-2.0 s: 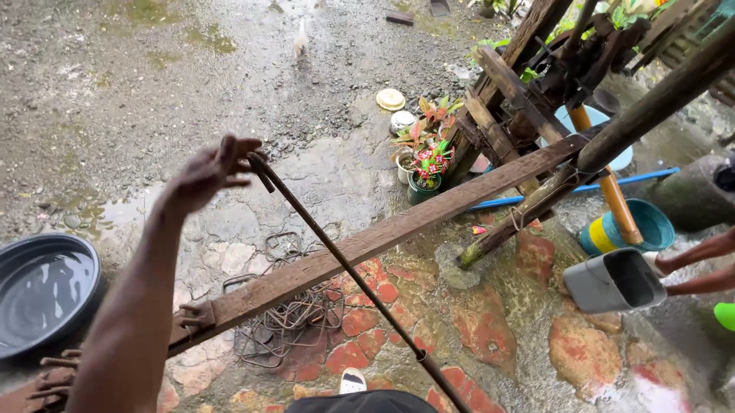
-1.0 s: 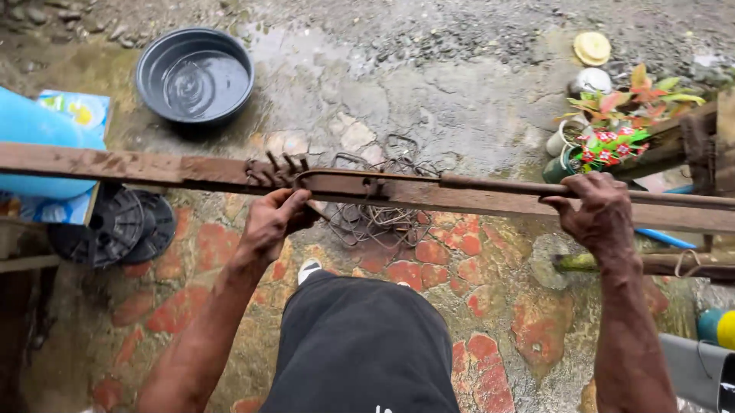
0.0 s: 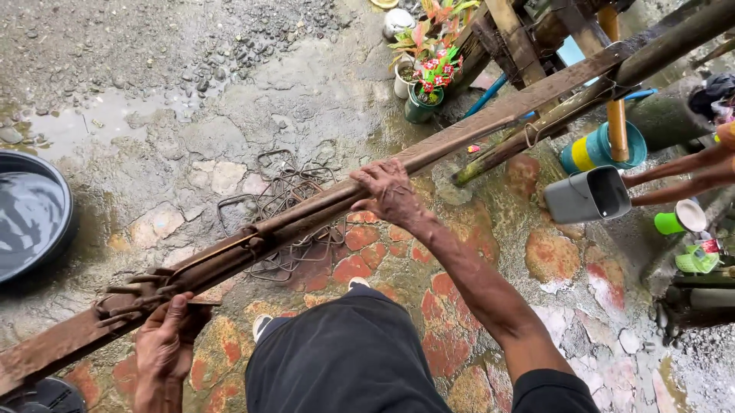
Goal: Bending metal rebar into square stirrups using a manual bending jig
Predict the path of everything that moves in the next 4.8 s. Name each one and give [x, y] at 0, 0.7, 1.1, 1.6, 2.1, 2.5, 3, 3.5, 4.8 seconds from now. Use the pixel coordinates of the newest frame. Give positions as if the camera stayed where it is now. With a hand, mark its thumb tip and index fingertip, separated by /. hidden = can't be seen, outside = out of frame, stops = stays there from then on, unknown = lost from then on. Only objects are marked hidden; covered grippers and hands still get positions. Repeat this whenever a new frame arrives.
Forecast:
rusty hooked rebar rod: [204, 262] [192, 262] [214, 254] [221, 249] [221, 247] [220, 248] [223, 248] [221, 249] [237, 275]
left hand: [182, 298]/[186, 295] [177, 323]/[160, 332] [173, 289]/[186, 266] [186, 293]/[176, 280] [183, 284]/[173, 273] [182, 287]/[174, 280] [185, 291]/[173, 282] [196, 288]/[180, 277] [206, 287]/[207, 289]
right hand: [351, 208]/[350, 173] [358, 202]/[354, 181] [362, 195]/[356, 179] [362, 195]/[358, 176] [360, 195]/[356, 179] [361, 196]/[354, 181] [361, 191]/[357, 183] [349, 194]/[354, 183] [395, 195]/[386, 161]

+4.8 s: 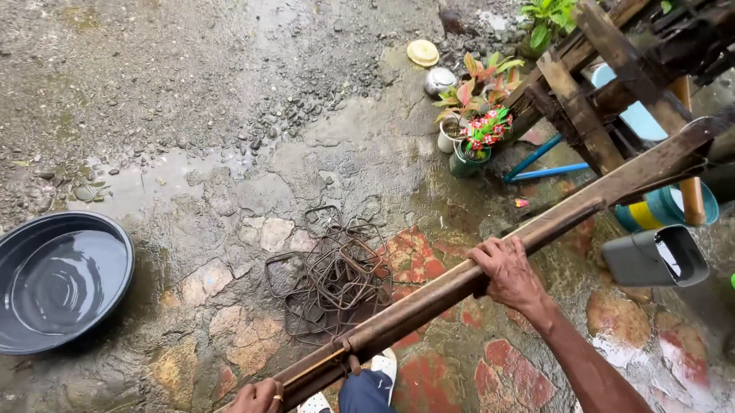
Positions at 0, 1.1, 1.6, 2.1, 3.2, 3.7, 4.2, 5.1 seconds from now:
rusty hooked rebar rod: [308, 372] [301, 365] [316, 366] outside [309, 369] stops
long rusty metal pipe: [480, 272] [478, 264] [497, 245] [480, 241] [488, 242] [485, 239] [485, 237] [488, 252]
left hand: [277, 386]/[278, 388] outside/[267, 371] [279, 408]/[287, 355] outside/[175, 387] outside/[273, 378] outside/[262, 391] outside/[261, 390] outside/[270, 396]
right hand: [478, 290]/[470, 256] [475, 289]/[472, 260] [518, 254]/[518, 217] [533, 244]/[532, 213] [561, 238]/[578, 225] [561, 230]/[575, 227] [559, 226]/[574, 226] [566, 237]/[577, 231]

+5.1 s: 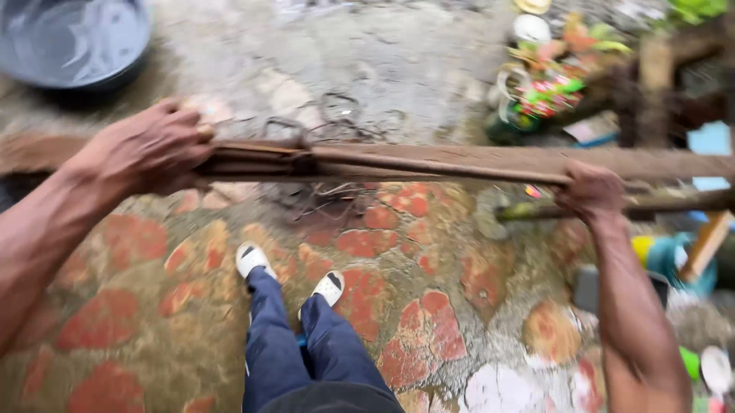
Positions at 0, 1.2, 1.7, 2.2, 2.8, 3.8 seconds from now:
rusty hooked rebar rod: [247, 147] [252, 141] [252, 129] [270, 129] [317, 147] [280, 149]
long rusty metal pipe: [477, 172] [489, 169] [486, 186] [483, 203] [396, 359] [296, 322]
left hand: [210, 192]/[201, 155] [210, 191]/[198, 148] [214, 182]/[206, 134] [218, 189]/[204, 140] [237, 196]/[228, 151] [197, 211]/[200, 163]

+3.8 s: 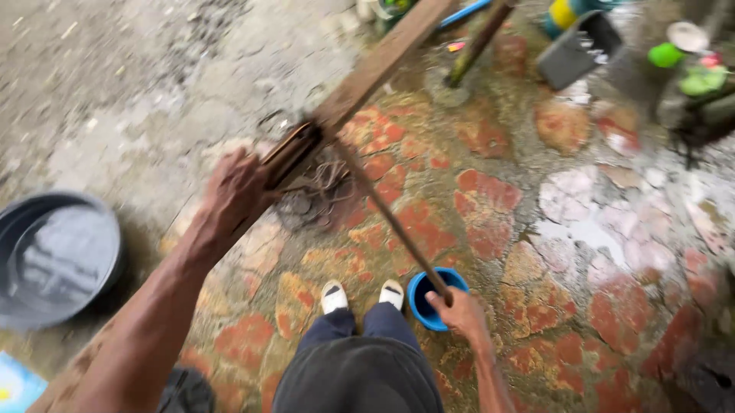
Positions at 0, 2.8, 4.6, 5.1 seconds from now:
rusty hooked rebar rod: [285, 143] [273, 142] [299, 132] [254, 186]
long rusty metal pipe: [394, 224] [480, 293] hidden [434, 112]
left hand: [285, 203]/[259, 179] [348, 393]/[347, 397] [266, 186]/[282, 169] [242, 199]/[256, 187]
right hand: [429, 294]/[441, 305] [551, 370]/[545, 362] unknown

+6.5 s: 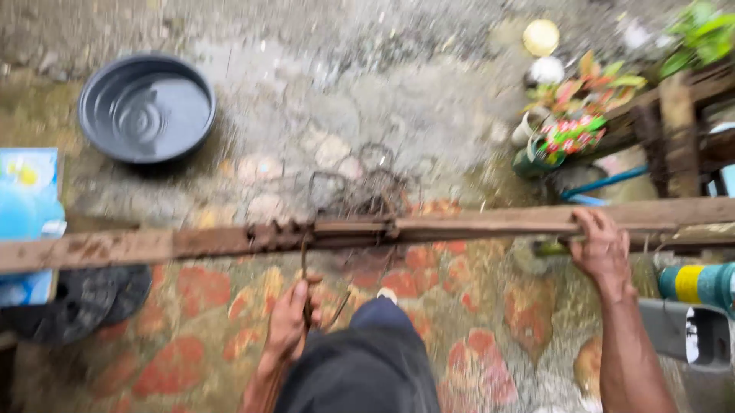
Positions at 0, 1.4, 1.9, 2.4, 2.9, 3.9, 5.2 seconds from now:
rusty hooked rebar rod: [322, 227] [312, 210] [310, 210] [309, 211] [310, 211] [311, 211] [328, 190]
long rusty metal pipe: [523, 227] [531, 211] [536, 211] [528, 212] [528, 208] [539, 212] [529, 287]
left hand: [302, 283]/[318, 280] [306, 276]/[319, 268] [307, 278]/[318, 271] [306, 282]/[318, 277] [307, 282]/[320, 278] [307, 284]/[321, 283] [307, 263]/[312, 274]
right hand: [573, 244]/[573, 213] [616, 230]/[631, 227] [606, 233]/[623, 233] [600, 229]/[628, 230] [601, 226]/[625, 236] [610, 235]/[633, 235] [590, 361]/[599, 366]

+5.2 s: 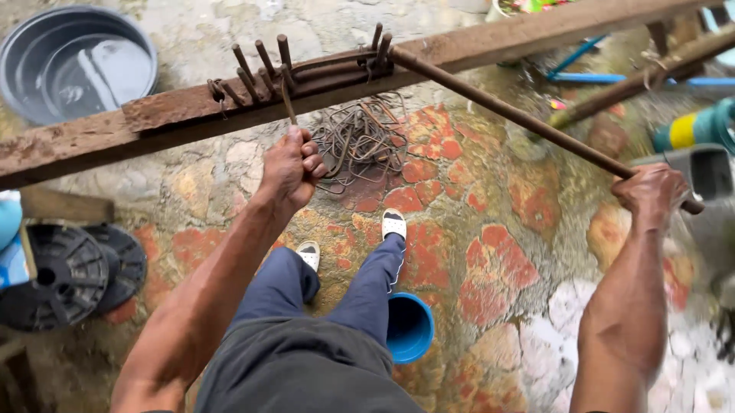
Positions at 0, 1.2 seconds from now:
rusty hooked rebar rod: [301, 68] [322, 74]
long rusty metal pipe: [540, 127] [437, 245]
left hand: [297, 125]/[306, 136] [315, 134]/[323, 145]
right hand: [618, 176]/[627, 180] [446, 341]/[458, 361]

